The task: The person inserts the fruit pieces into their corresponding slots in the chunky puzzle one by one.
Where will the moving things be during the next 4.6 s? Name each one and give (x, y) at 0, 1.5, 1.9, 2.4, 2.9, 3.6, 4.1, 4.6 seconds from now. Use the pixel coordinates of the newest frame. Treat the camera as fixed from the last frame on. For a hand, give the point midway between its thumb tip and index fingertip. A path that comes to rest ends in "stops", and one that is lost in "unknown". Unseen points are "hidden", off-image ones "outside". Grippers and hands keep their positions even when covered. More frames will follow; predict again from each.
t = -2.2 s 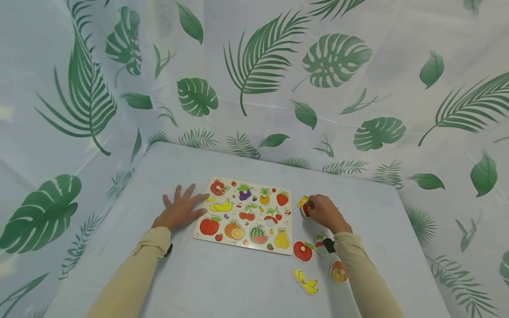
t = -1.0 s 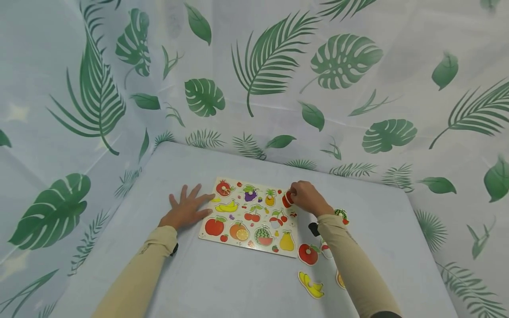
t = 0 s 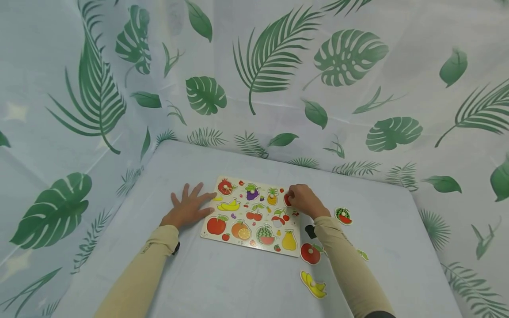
right hand: (297, 198) (300, 198) (305, 204) (314, 220) (320, 245) (330, 275) (321, 281) (317, 282)

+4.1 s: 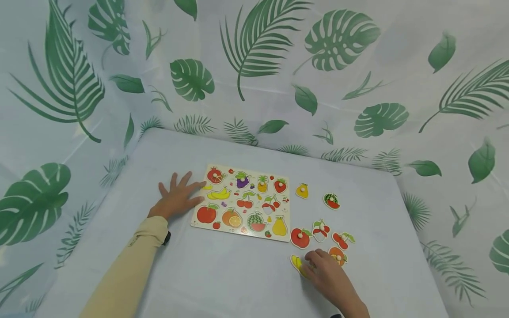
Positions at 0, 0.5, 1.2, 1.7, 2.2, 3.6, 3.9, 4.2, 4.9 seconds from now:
yellow banana puzzle piece: (300, 265) (299, 264) (296, 259) (287, 247) (275, 236) (242, 206) (230, 197) (221, 193) (213, 190)
right hand: (311, 265) (307, 266) (305, 261) (295, 247) (286, 235) (252, 204) (241, 195) (234, 190) (224, 188)

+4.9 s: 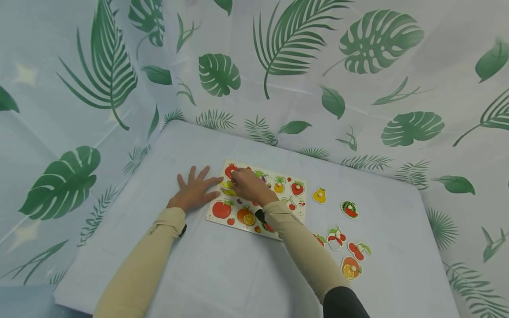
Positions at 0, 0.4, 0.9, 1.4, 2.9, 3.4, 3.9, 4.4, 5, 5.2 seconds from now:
right hand: (242, 186) (242, 190) (240, 191) (240, 191) (266, 195) (296, 204) (329, 218) (358, 233) (366, 249) (366, 249)

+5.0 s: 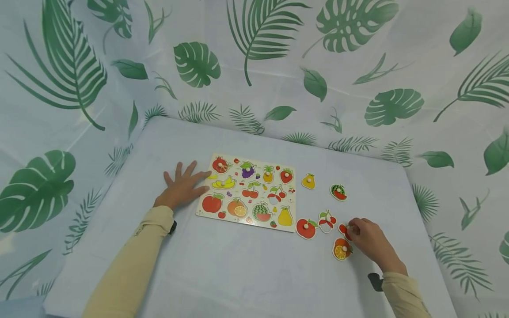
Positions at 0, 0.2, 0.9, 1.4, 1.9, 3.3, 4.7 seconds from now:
red cherry puzzle piece: (347, 231) (346, 231) (345, 229) (345, 226) (331, 212) (274, 192) (249, 190)
right hand: (355, 231) (354, 231) (354, 230) (354, 225) (337, 210) (282, 190) (257, 188)

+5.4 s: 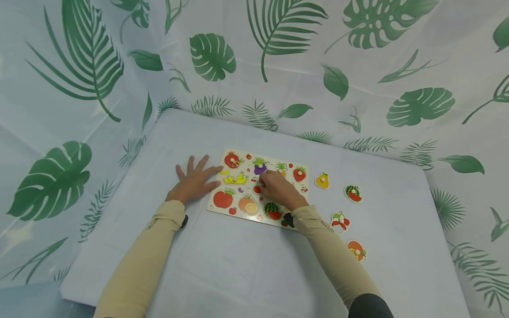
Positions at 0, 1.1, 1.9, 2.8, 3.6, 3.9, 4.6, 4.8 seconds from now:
right hand: (269, 186) (268, 186) (293, 188) (341, 204) (350, 222) stops

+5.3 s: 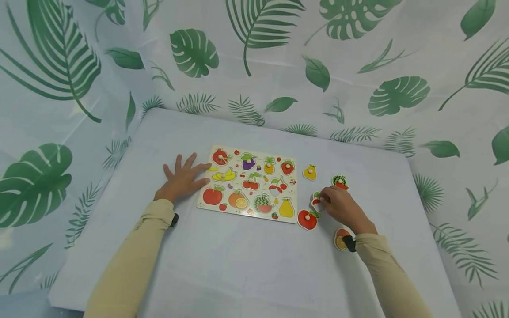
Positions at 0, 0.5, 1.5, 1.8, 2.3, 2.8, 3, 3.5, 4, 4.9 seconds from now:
red and white lychee puzzle piece: (318, 201) (304, 194) (276, 186) stops
right hand: (327, 200) (312, 193) (285, 185) (285, 185) (285, 187) (285, 187) (285, 186) (285, 186) (300, 189) (319, 211)

